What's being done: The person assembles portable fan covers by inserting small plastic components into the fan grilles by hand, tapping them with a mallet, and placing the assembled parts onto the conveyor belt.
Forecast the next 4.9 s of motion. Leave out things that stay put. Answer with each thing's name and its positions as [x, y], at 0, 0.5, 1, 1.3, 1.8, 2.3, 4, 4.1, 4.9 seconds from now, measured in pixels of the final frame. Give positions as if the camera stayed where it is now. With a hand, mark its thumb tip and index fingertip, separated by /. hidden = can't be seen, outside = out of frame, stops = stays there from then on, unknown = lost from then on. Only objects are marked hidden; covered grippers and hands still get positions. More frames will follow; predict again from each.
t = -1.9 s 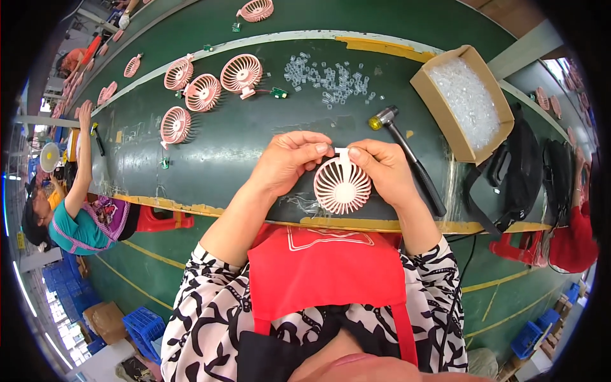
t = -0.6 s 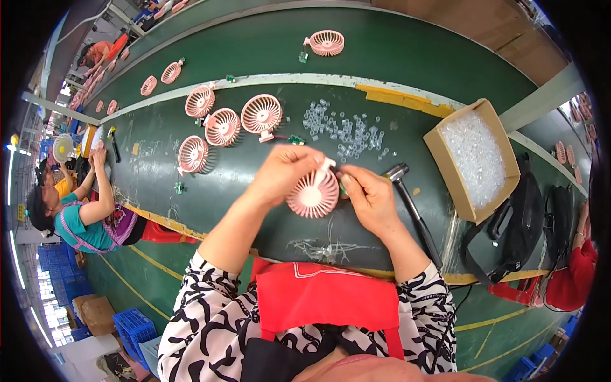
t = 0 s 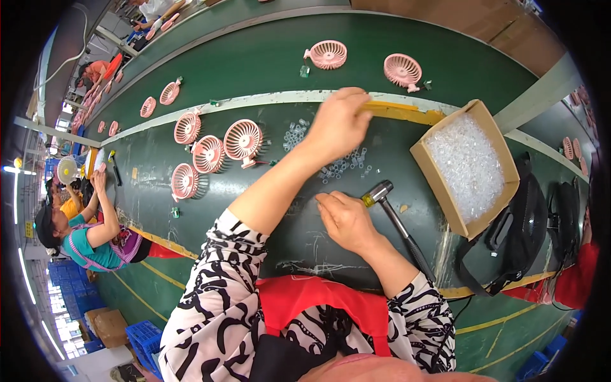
pink fan grille with wired circuit board: [243, 139] [244, 138] [290, 202] [296, 208] [305, 202] [310, 196] [324, 238] [324, 234] [322, 222]
black-handled mallet with yellow tip: [401, 229] [401, 229] [401, 229] [401, 229] [401, 229] [401, 229] [402, 228] [401, 226] [389, 236]
left hand: [365, 111]/[365, 98] [248, 159]/[253, 149] [300, 230]/[300, 218] [311, 235]/[307, 223] [320, 231]/[317, 210] [323, 224]/[318, 200] [343, 206]/[336, 213] [347, 202]/[337, 208] [341, 237]/[311, 186]
right hand: [322, 208]/[319, 198] [328, 199]/[326, 192] [326, 227]/[321, 210] [326, 232]/[323, 221] [331, 233]/[329, 231] [333, 231]/[329, 230] [380, 224]/[388, 214] [388, 222]/[399, 209] [369, 238]/[381, 218]

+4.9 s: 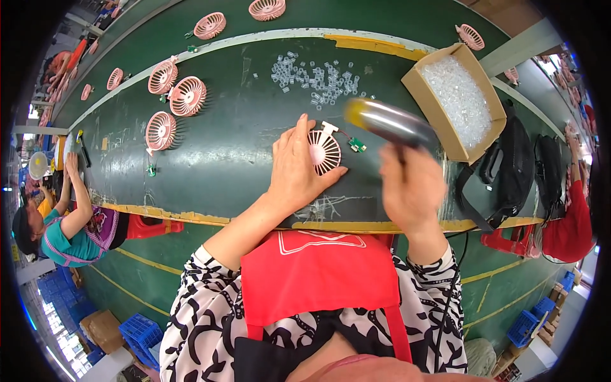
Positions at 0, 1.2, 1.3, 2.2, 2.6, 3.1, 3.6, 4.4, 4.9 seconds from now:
pink fan grille with wired circuit board: [319, 153] [337, 172] [338, 172] [340, 188] [340, 185] [291, 32] [386, 4] stops
pink fan grille with wired circuit board: [267, 8] [267, 8] [267, 8] [267, 8] [267, 8] [267, 8] [418, 17] [345, 77] [323, 163]
left hand: [338, 171]/[305, 116] [323, 111]/[313, 110] [318, 111]/[313, 108] [324, 149]/[330, 143] [329, 151]/[334, 147] [281, 35]/[273, 36] [389, 30]/[396, 13] [317, 105]/[318, 85] [296, 187]/[306, 173]
right hand: [378, 158]/[393, 129] [355, 147]/[350, 148] [355, 147]/[350, 149] [349, 151]/[340, 155] [343, 151]/[339, 154] [334, 139]/[333, 131] [318, 150]/[326, 152] [332, 106]/[325, 117] [361, 111]/[351, 113]

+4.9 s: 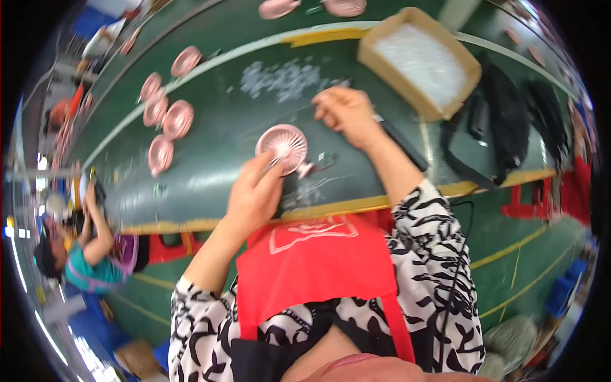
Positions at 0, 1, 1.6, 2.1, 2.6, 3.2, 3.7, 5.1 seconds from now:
pink fan grille with wired circuit board: [283, 149] [263, 122] [258, 117] [263, 135] [276, 178] [288, 157] [282, 153] [298, 133]
black-handled mallet with yellow tip: [390, 131] [390, 131] [390, 131] [390, 131] [390, 131] [374, 117] [355, 123] [370, 122]
left hand: [277, 181]/[280, 165] [289, 148]/[282, 126] [285, 141]/[274, 119] [279, 142]/[275, 129] [285, 138]/[293, 148] [307, 123]/[303, 133] [310, 172]/[274, 128] [295, 93]/[290, 73]
right hand: [319, 98]/[312, 103] [308, 151]/[308, 149] [303, 148]/[298, 145] [296, 148]/[292, 143] [307, 150]/[306, 150] [345, 121]/[347, 104] [351, 130]/[357, 119] [309, 116]/[311, 124]

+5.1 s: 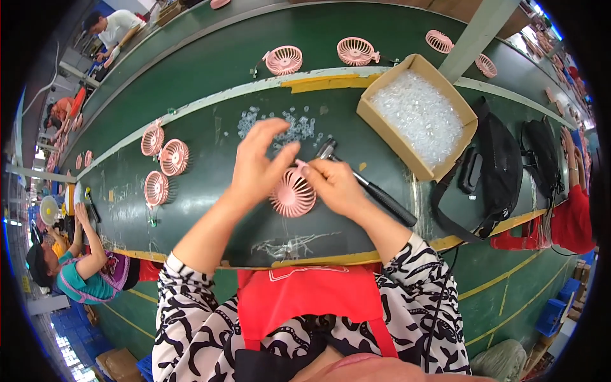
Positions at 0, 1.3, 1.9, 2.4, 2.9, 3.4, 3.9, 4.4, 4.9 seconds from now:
pink fan grille with wired circuit board: [292, 192] [294, 194] [302, 194] [284, 207] [289, 212] [282, 207] [285, 209] [282, 214] [275, 220]
pink fan grille with wired circuit board: [284, 60] [190, 119] stops
left hand: [292, 147]/[288, 125] [214, 132]/[211, 127] [252, 150]/[249, 150] [256, 181]/[260, 175] [266, 184]/[270, 177] [259, 181]/[267, 179] [263, 183]/[270, 175] [274, 188]/[278, 186] [272, 186]/[275, 188]
right hand: [304, 170]/[306, 176] [307, 171]/[307, 171] [313, 169]/[310, 170] [285, 178]/[282, 179] [287, 180]/[283, 185] [282, 191]/[280, 186] [286, 190]/[285, 185] [285, 190]/[286, 193] [294, 185]/[294, 181]

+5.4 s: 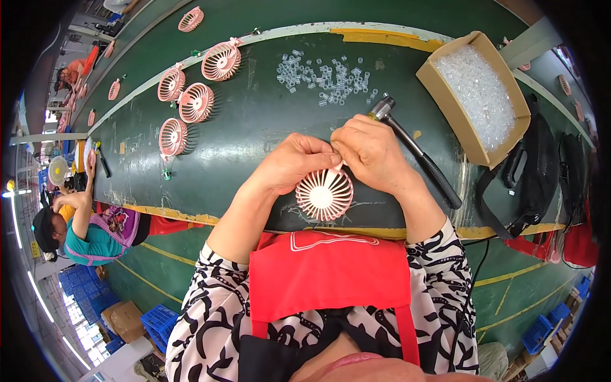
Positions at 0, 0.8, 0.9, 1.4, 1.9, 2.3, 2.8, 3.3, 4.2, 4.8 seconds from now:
pink fan grille with wired circuit board: [324, 193] [305, 183] [308, 184] [312, 187] [310, 174] [321, 173] [333, 165] [343, 166] [339, 174] [340, 173]
left hand: [336, 157]/[339, 161] [311, 145]/[318, 149] [313, 147]/[318, 151] [321, 151]/[327, 155] [310, 136]/[318, 140] [320, 134]/[326, 137] [322, 129]/[329, 129] [303, 115]/[311, 113] [308, 121]/[316, 120] [313, 130]/[320, 127]

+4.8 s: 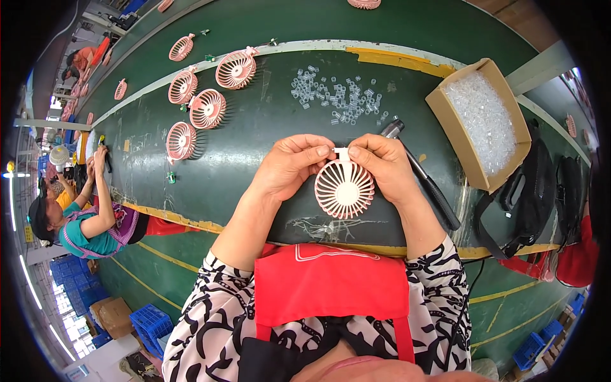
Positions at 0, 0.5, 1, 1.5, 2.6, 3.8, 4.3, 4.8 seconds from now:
pink fan grille with wired circuit board: [344, 189] [344, 186] [349, 186] [350, 181] [334, 188] [457, 43] stops
pink fan grille with wired circuit board: [181, 48] [181, 48] [181, 48] [181, 48] [181, 48] [292, 9] [320, 2] [290, 166]
left hand: [324, 147]/[330, 144] [327, 150]/[333, 146] [344, 151]/[348, 146] [345, 146]/[349, 148] [344, 149]/[344, 159] [312, 18]/[302, 11] [336, 38]/[316, 31] [299, 180]/[296, 163]
right hand: [349, 151]/[345, 156] [349, 153]/[349, 157] [353, 152]/[353, 155] [358, 147]/[359, 149] [349, 161]/[350, 162] [340, 155]/[338, 145] [343, 151]/[340, 143] [351, 137]/[346, 132]

